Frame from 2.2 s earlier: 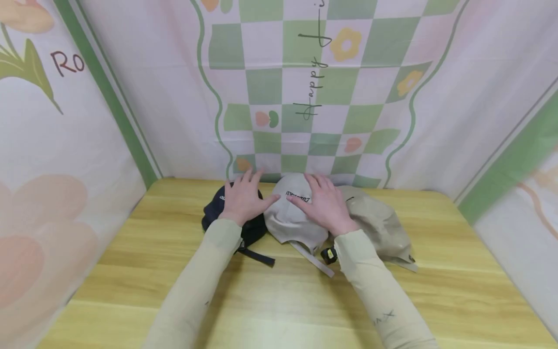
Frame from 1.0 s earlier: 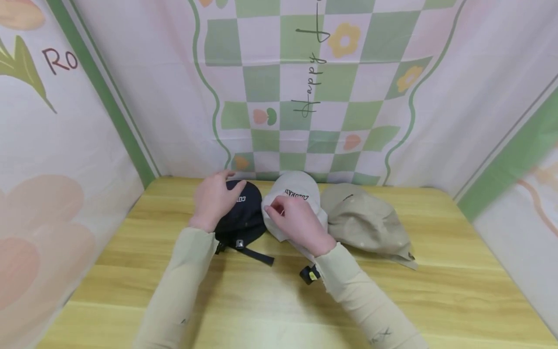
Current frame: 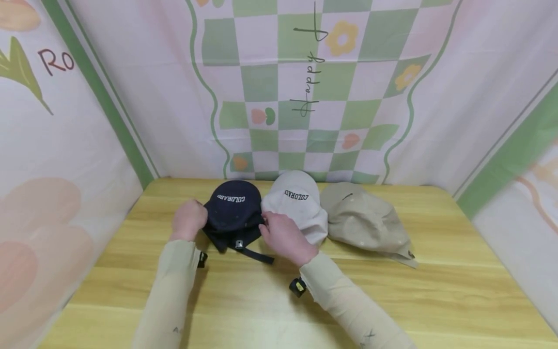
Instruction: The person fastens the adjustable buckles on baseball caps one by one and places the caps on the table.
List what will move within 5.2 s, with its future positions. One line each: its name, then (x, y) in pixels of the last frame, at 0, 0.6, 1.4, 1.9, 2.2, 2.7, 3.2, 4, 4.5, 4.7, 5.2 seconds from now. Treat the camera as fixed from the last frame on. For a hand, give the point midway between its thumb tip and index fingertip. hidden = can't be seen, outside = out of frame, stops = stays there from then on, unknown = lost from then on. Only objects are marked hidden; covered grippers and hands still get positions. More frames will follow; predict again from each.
navy baseball cap: (234, 212) (233, 213) (233, 209) (234, 204) (234, 200) (236, 198) (238, 195) (240, 191) (243, 189) (246, 179) (245, 174)
left hand: (211, 210) (208, 224) (216, 220) (218, 207) (220, 201) (223, 194) (225, 193) (229, 196) (233, 191) (237, 185) (235, 187)
right hand: (272, 221) (276, 235) (273, 240) (270, 242) (267, 241) (261, 237) (258, 230) (269, 206) (269, 205) (269, 200) (270, 197)

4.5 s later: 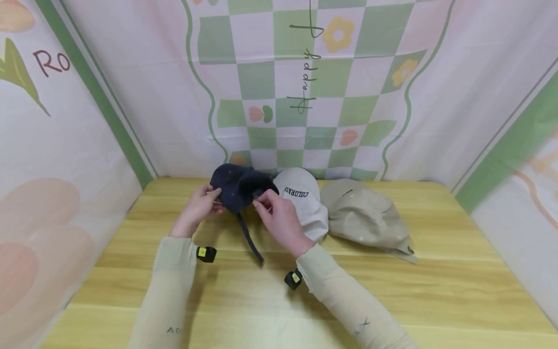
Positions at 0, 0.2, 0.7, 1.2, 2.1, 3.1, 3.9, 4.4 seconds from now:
navy baseball cap: (242, 187) (244, 177) (243, 173) (241, 176) (238, 173) (243, 166) (246, 168) (249, 167)
left hand: (232, 190) (236, 183) (234, 185) (239, 191) (240, 189) (229, 186) (238, 202) (249, 200)
right hand: (267, 203) (268, 198) (268, 195) (267, 195) (268, 196) (275, 189) stops

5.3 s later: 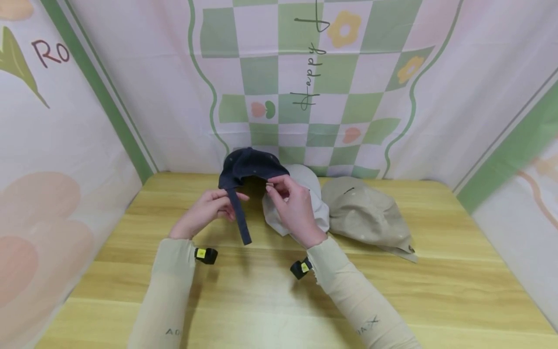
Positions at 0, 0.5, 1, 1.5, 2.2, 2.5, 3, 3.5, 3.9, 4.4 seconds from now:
left hand: (252, 200) (249, 199) (253, 206) (250, 189) (249, 181) (251, 182) (258, 191) stops

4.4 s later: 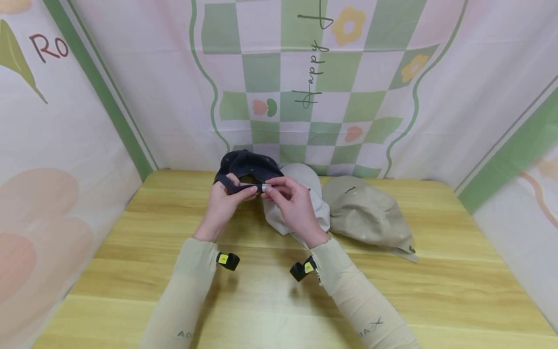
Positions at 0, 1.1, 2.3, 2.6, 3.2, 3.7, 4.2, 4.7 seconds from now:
left hand: (258, 188) (260, 189) (268, 185) stops

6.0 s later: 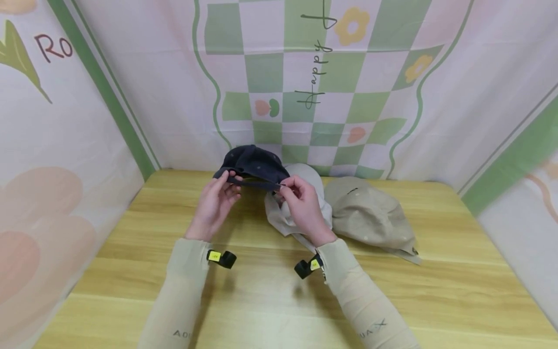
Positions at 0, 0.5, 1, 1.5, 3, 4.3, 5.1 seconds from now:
left hand: (242, 174) (243, 174) (246, 175) (247, 176) (248, 182) (253, 183) (252, 179)
right hand: (294, 189) (296, 190) (297, 189) (294, 189) (296, 187) (298, 188) (278, 199)

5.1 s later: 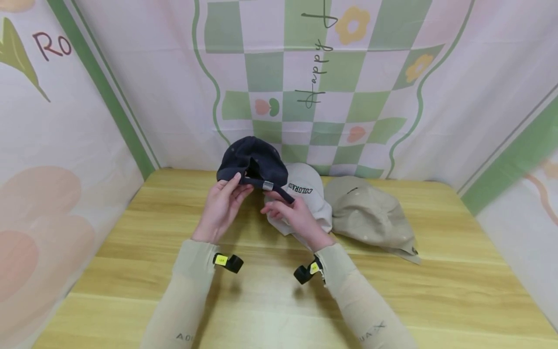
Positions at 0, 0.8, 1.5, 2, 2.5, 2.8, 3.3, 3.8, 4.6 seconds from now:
navy baseball cap: (252, 162) (251, 161) (252, 163) (251, 163) (252, 163) (253, 165) (251, 170) (250, 176) (246, 179)
left hand: (252, 179) (254, 180) (258, 184) (255, 187) (245, 174) (233, 169) (232, 173) (224, 176) (225, 171)
right hand: (278, 198) (278, 187) (282, 182) (283, 184) (284, 182) (285, 185) (284, 186) (293, 180) (294, 174)

